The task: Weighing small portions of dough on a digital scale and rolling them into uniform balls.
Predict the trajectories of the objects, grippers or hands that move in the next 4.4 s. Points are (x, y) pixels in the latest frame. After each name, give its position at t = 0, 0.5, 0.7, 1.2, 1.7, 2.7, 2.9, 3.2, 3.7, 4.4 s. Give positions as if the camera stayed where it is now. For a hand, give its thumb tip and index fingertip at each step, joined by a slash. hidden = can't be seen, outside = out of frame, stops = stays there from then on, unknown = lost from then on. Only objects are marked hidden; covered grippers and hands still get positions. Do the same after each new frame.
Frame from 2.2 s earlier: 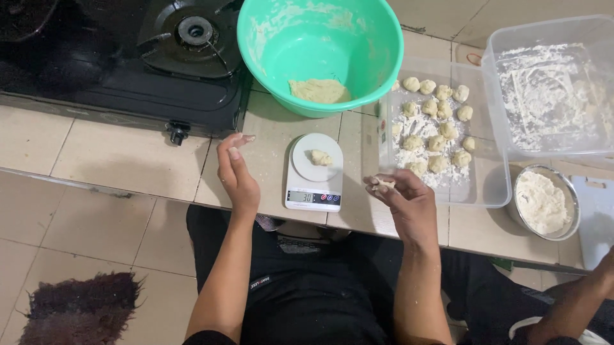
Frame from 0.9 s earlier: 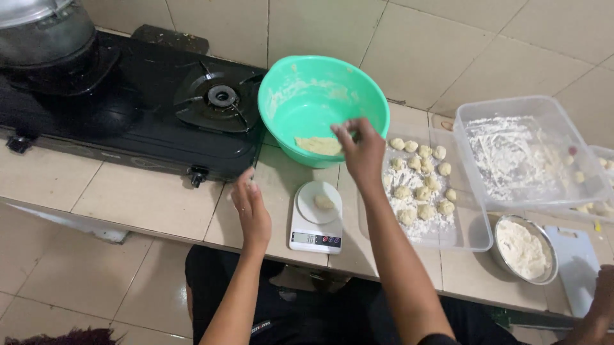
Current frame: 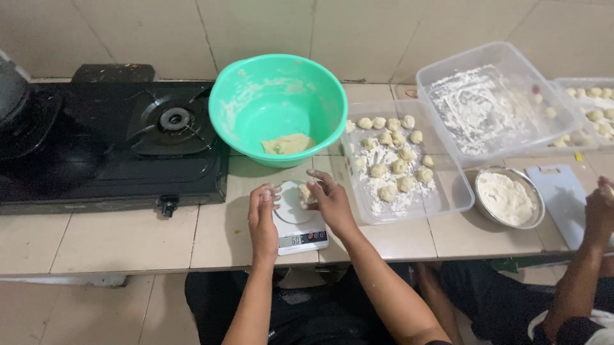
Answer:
left hand: (265, 191)/(272, 183) (290, 196)/(291, 180) (242, 196)/(257, 162) (234, 118)/(243, 121) (263, 123)/(257, 130) (281, 137)/(262, 122) (316, 146)/(288, 128) (297, 136)/(298, 132) (291, 138)/(292, 137) (303, 141)/(297, 134)
right hand: (307, 185)/(305, 176) (308, 207)/(304, 176) (283, 257)/(274, 216) (365, 167)/(376, 185) (294, 130)/(294, 126) (292, 124)/(290, 96) (294, 114)/(293, 106) (309, 126)/(309, 112) (295, 137)/(305, 136) (300, 97)/(295, 102)

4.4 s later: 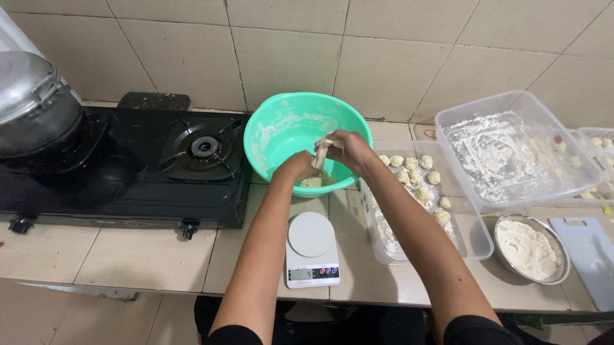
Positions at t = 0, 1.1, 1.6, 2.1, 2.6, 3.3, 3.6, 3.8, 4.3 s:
pale dough ball: (321, 154) (330, 132) (304, 181) (304, 194) (322, 212) (319, 208) (296, 208) (312, 216) (321, 220)
left hand: (321, 175)/(315, 167) (307, 110)/(333, 114) (301, 161)/(306, 172) (294, 176)/(317, 167) (306, 184)/(318, 179) (299, 189)/(316, 184) (292, 197)/(306, 182) (281, 201)/(328, 186) (257, 209)/(269, 206)
right hand: (322, 135)/(317, 139) (347, 117)/(333, 126) (301, 190)/(305, 186) (313, 185)/(312, 193) (323, 183)/(325, 202) (329, 213)/(318, 190) (387, 193)/(375, 188) (303, 240)/(306, 200) (315, 230)/(318, 209)

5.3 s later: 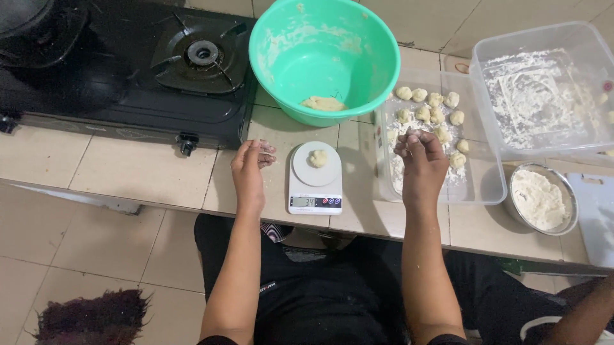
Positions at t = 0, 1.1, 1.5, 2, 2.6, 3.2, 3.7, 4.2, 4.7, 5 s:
left hand: (256, 142)/(268, 145) (261, 146)/(271, 150) (312, 172)/(323, 153) (323, 160)/(325, 157) (322, 165)/(326, 158) (325, 162)/(319, 150) (271, 149)/(274, 146) (257, 147)/(263, 145) (251, 144)/(258, 144) (260, 147)/(266, 146)
right hand: (412, 138)/(413, 138) (324, 159)/(325, 146) (324, 163)/(323, 156) (332, 156)/(331, 150) (350, 150)/(353, 142) (333, 74)/(344, 58) (335, 57)/(340, 40) (380, 66)/(384, 63) (338, 153)/(340, 142) (318, 163)/(322, 152)

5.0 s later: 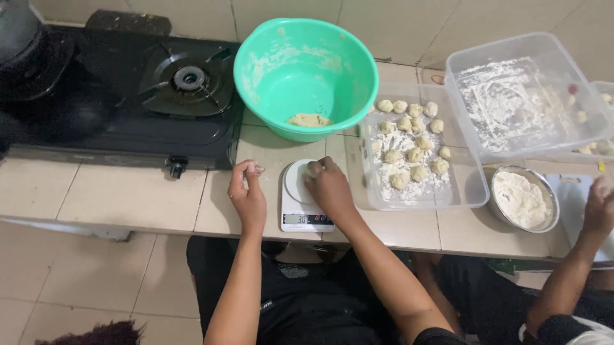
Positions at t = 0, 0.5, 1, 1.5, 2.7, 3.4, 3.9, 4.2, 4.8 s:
pale dough ball: (310, 175) (380, 183) (454, 192) stops
pale dough lump: hidden hidden hidden hidden (302, 102) (321, 91) (379, 50) (358, 58) (323, 104)
left hand: (250, 166)/(256, 165) (247, 169)/(252, 167) (244, 169)/(249, 167) (254, 171)/(255, 167) (303, 118)/(290, 97) (319, 108)/(309, 97) (314, 124)/(292, 114) (330, 61)/(314, 57) (322, 75)/(320, 107)
right hand: (308, 178)/(311, 168) (431, 138)/(426, 141) (450, 145)/(453, 145) (299, 102)/(298, 86) (303, 104)/(302, 95) (324, 87)/(327, 80) (383, 47)/(384, 40) (367, 64)/(362, 45) (327, 119)/(357, 71)

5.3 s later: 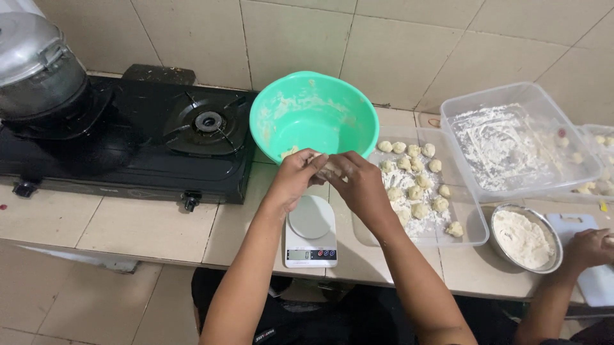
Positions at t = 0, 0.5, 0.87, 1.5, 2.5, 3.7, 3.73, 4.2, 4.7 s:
pale dough lump: (326, 166) (366, 183) (323, 209) (318, 206) (315, 210) stops
ragged dough piece: hidden (288, 155) (252, 172) (252, 219) (256, 220) (257, 221) (257, 221) (257, 221) (230, 224)
left hand: (326, 156)/(327, 161) (280, 147)/(284, 142) (241, 161)/(251, 163) (241, 210)/(248, 211) (244, 212)/(250, 212) (247, 211)/(253, 213) (247, 211)/(253, 213) (247, 211)/(252, 213) (222, 214)/(234, 220)
right hand: (326, 173)/(325, 160) (362, 179)/(356, 170) (334, 210)/(322, 199) (315, 213)/(317, 192) (320, 209)/(312, 203) (322, 205)/(320, 203) (322, 205)/(321, 202) (313, 208)/(327, 198) (461, 215)/(451, 224)

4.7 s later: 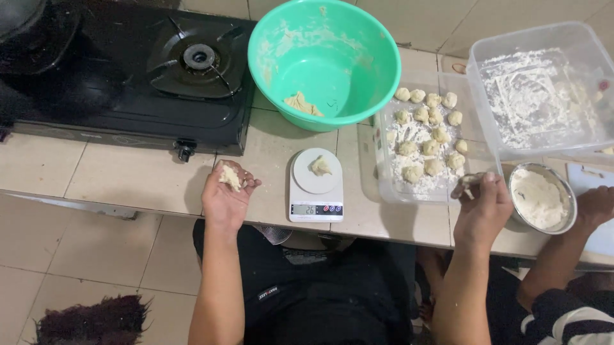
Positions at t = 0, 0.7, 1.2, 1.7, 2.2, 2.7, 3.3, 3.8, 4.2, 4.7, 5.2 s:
ragged dough piece: (229, 176) (271, 177) (306, 187) (248, 164) (256, 170) (259, 170) (259, 169) (252, 168) (244, 168) (246, 171) (252, 172)
left hand: (221, 165)/(233, 172) (256, 166)/(271, 166) (312, 185)/(308, 179) (244, 159)/(244, 154) (254, 165)/(256, 161) (256, 165)/(257, 162) (256, 165)/(256, 161) (248, 163)/(249, 161) (240, 165)/(239, 161) (240, 167)/(240, 162) (244, 169)/(247, 163)
right hand: (486, 175)/(473, 184) (346, 203)/(351, 185) (321, 194)/(320, 189) (371, 180)/(362, 169) (324, 159)/(327, 151) (328, 170)/(324, 160) (343, 158)/(335, 144) (420, 158)/(419, 151) (467, 182)/(468, 182) (423, 177)/(424, 175) (410, 179)/(407, 176)

